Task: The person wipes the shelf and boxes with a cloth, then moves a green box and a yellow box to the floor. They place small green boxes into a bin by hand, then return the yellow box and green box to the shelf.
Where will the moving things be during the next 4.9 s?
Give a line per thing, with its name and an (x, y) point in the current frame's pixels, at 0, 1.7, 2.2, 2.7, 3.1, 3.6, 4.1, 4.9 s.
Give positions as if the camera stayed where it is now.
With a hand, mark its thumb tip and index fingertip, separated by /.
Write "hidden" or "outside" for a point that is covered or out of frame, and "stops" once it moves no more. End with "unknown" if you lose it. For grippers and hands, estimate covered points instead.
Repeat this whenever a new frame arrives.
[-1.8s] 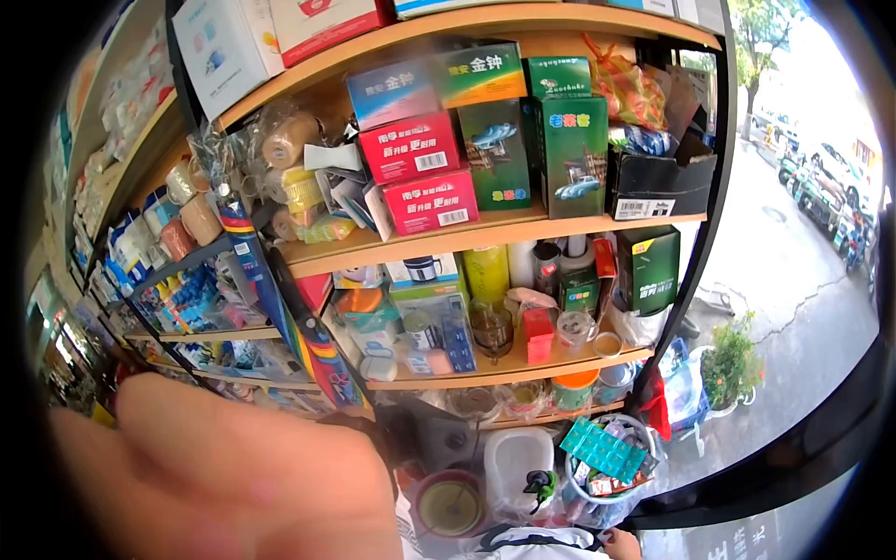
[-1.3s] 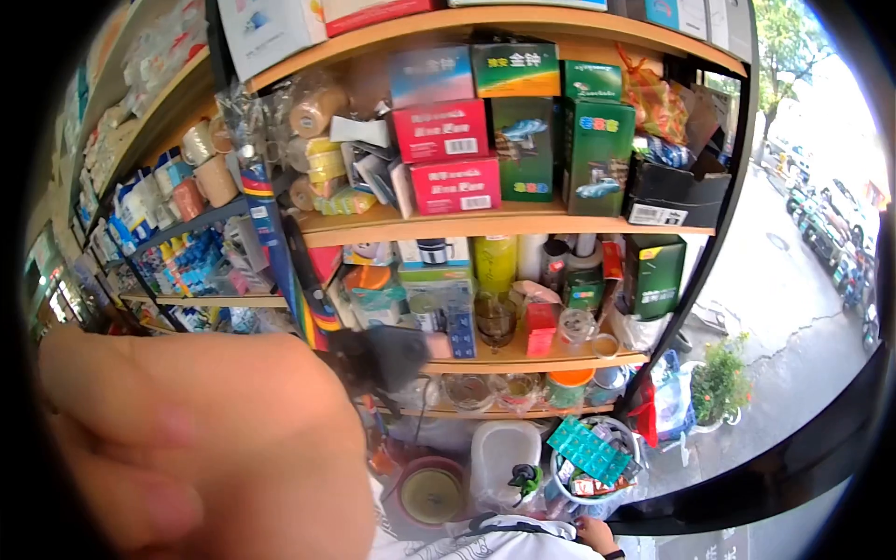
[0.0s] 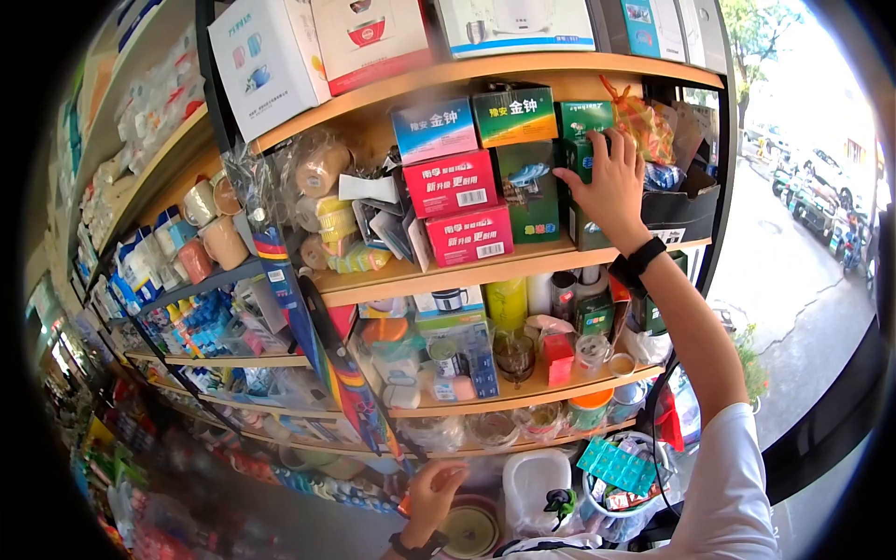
green and gray cleaning cloth: (560, 504) (553, 507) (579, 488) (614, 460) (651, 424) (693, 389) (753, 311) outside
left hand: (463, 468)/(462, 464) (437, 548)/(431, 540) unknown
right hand: (566, 165)/(594, 130) (551, 511)/(567, 491) unknown

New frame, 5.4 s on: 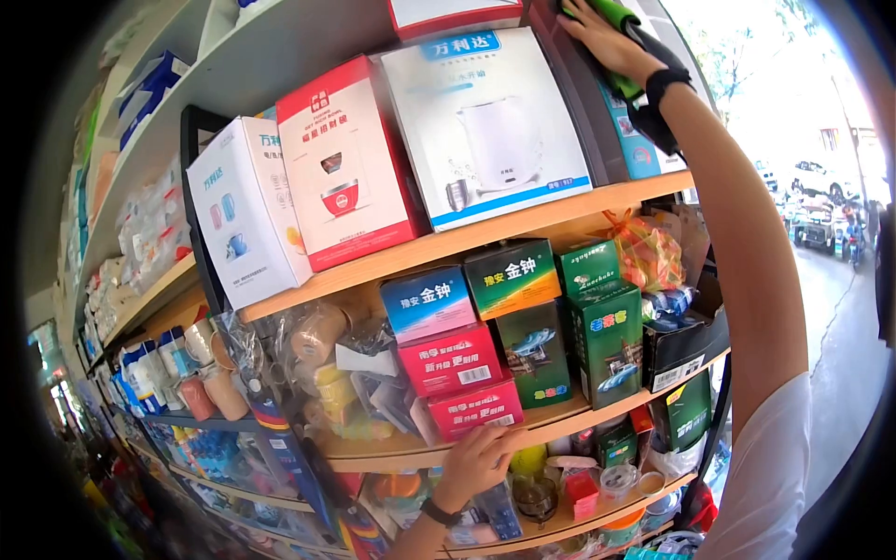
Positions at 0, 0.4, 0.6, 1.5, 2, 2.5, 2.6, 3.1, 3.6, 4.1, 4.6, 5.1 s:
green and gray cleaning cloth: (619, 28) (635, 28) (630, 37) (629, 94) (584, 20) (603, 62) (601, 73) (625, 137) (618, 142) (635, 155) (615, 138) (624, 141)
right hand: (574, 33)/(564, 7) (564, 30)/(561, 5) (558, 50)/(566, 10) (604, 125)/(583, 87) (543, 43)/(533, 18) (583, 114)/(590, 112) (590, 131)/(600, 129) (598, 166)/(601, 171) (629, 231)/(630, 206) (636, 243)/(620, 192) (638, 229)/(629, 190) (634, 205)/(628, 201)

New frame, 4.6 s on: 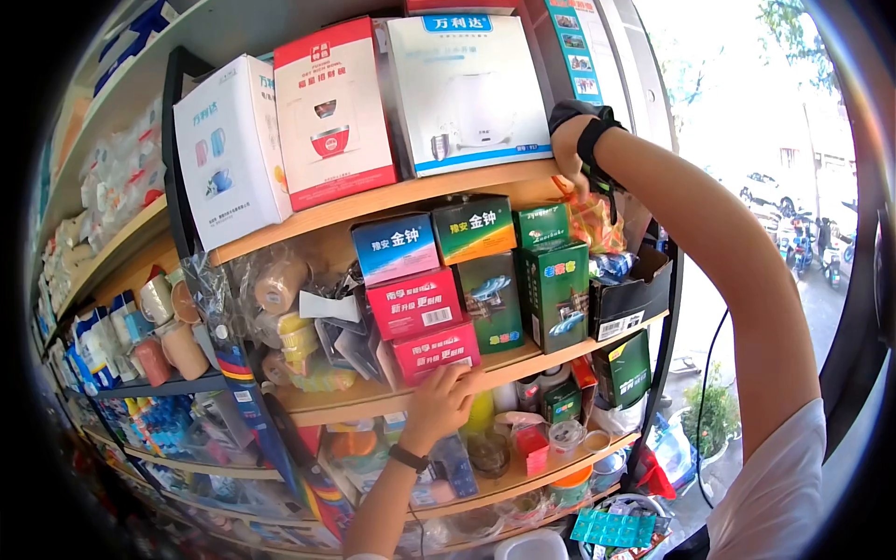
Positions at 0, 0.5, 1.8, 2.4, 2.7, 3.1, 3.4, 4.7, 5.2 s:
green and gray cleaning cloth: (577, 119) (584, 122) (629, 49) (655, 72) (659, 126) (638, 49) (636, 33) (673, 137) (652, 79)
right hand: (589, 195)/(583, 163) (587, 174)/(582, 172) (597, 33)/(611, 38) (625, 59)/(636, 60) (631, 120)/(645, 115) (613, 35)/(617, 40) (603, 18)/(604, 25) (641, 113)/(658, 96) (624, 60)/(626, 55)

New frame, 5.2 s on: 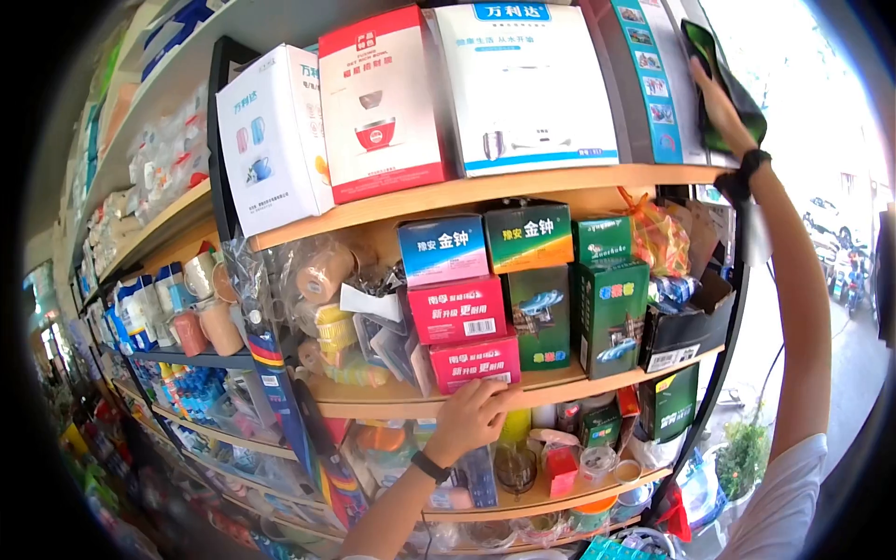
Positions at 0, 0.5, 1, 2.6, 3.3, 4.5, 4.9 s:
green and gray cleaning cloth: (724, 84) (688, 36) (663, 100) (600, 34) (630, 132) (519, 122) (599, 47)
right hand: (694, 61)/(696, 57) (600, 4)/outside (624, 120)/(628, 100) outside/(569, 5) (596, 89)/(582, 105) (496, 161)/(453, 133) (540, 45)/(528, 14)

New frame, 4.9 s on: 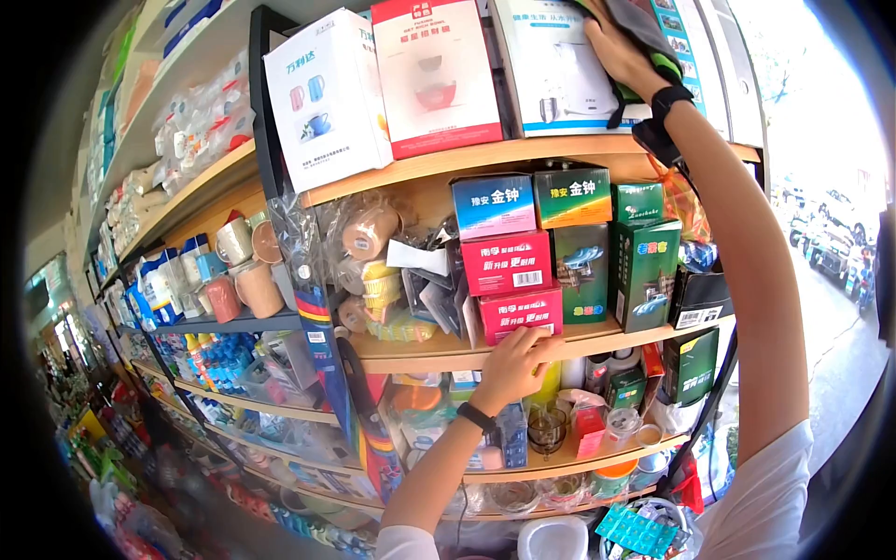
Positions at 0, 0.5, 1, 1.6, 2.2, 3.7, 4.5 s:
green and gray cleaning cloth: (638, 31) (628, 92) (643, 61) (625, 140) (593, 166) (521, 50) (532, 50)
right hand: (587, 25)/outside (554, 90)/(538, 47) (570, 50)/(574, 36) (604, 145)/(597, 114) (570, 161)/(552, 129) (504, 59)/(507, 49) (517, 64)/(518, 56)

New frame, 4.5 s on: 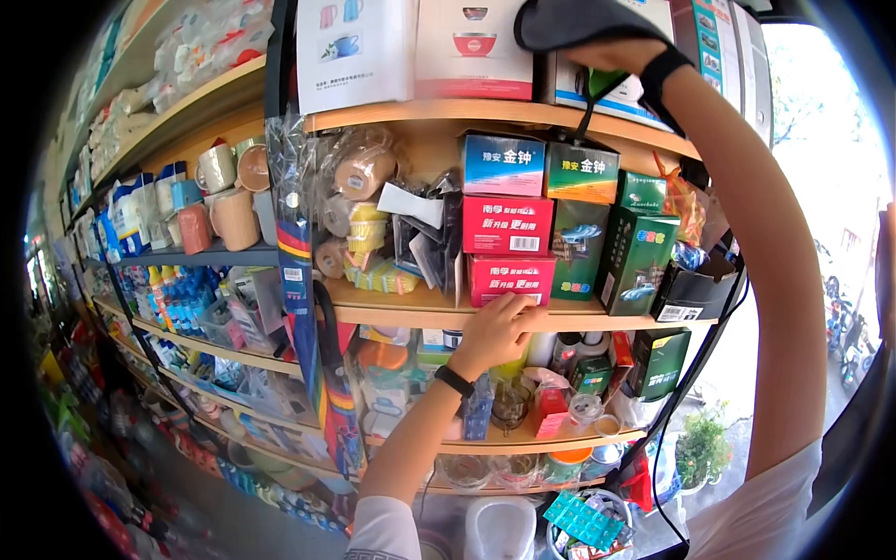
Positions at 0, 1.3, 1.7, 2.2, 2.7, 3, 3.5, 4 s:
green and gray cleaning cloth: (585, 25) (613, 131) (671, 215) (611, 554) (624, 553) outside outside outside
left hand: (528, 325)/(545, 309) (529, 326)/(545, 311) (531, 325)/(548, 310) (531, 325)/(547, 311) (539, 388)/(553, 379) (516, 498)/(523, 488) (512, 551)/(516, 540) (540, 553)/(541, 541)
right hand: (568, 34)/(570, 26) (583, 122)/(578, 102) (645, 211)/(639, 184) (599, 518)/(587, 521) outside/(629, 545) outside outside outside

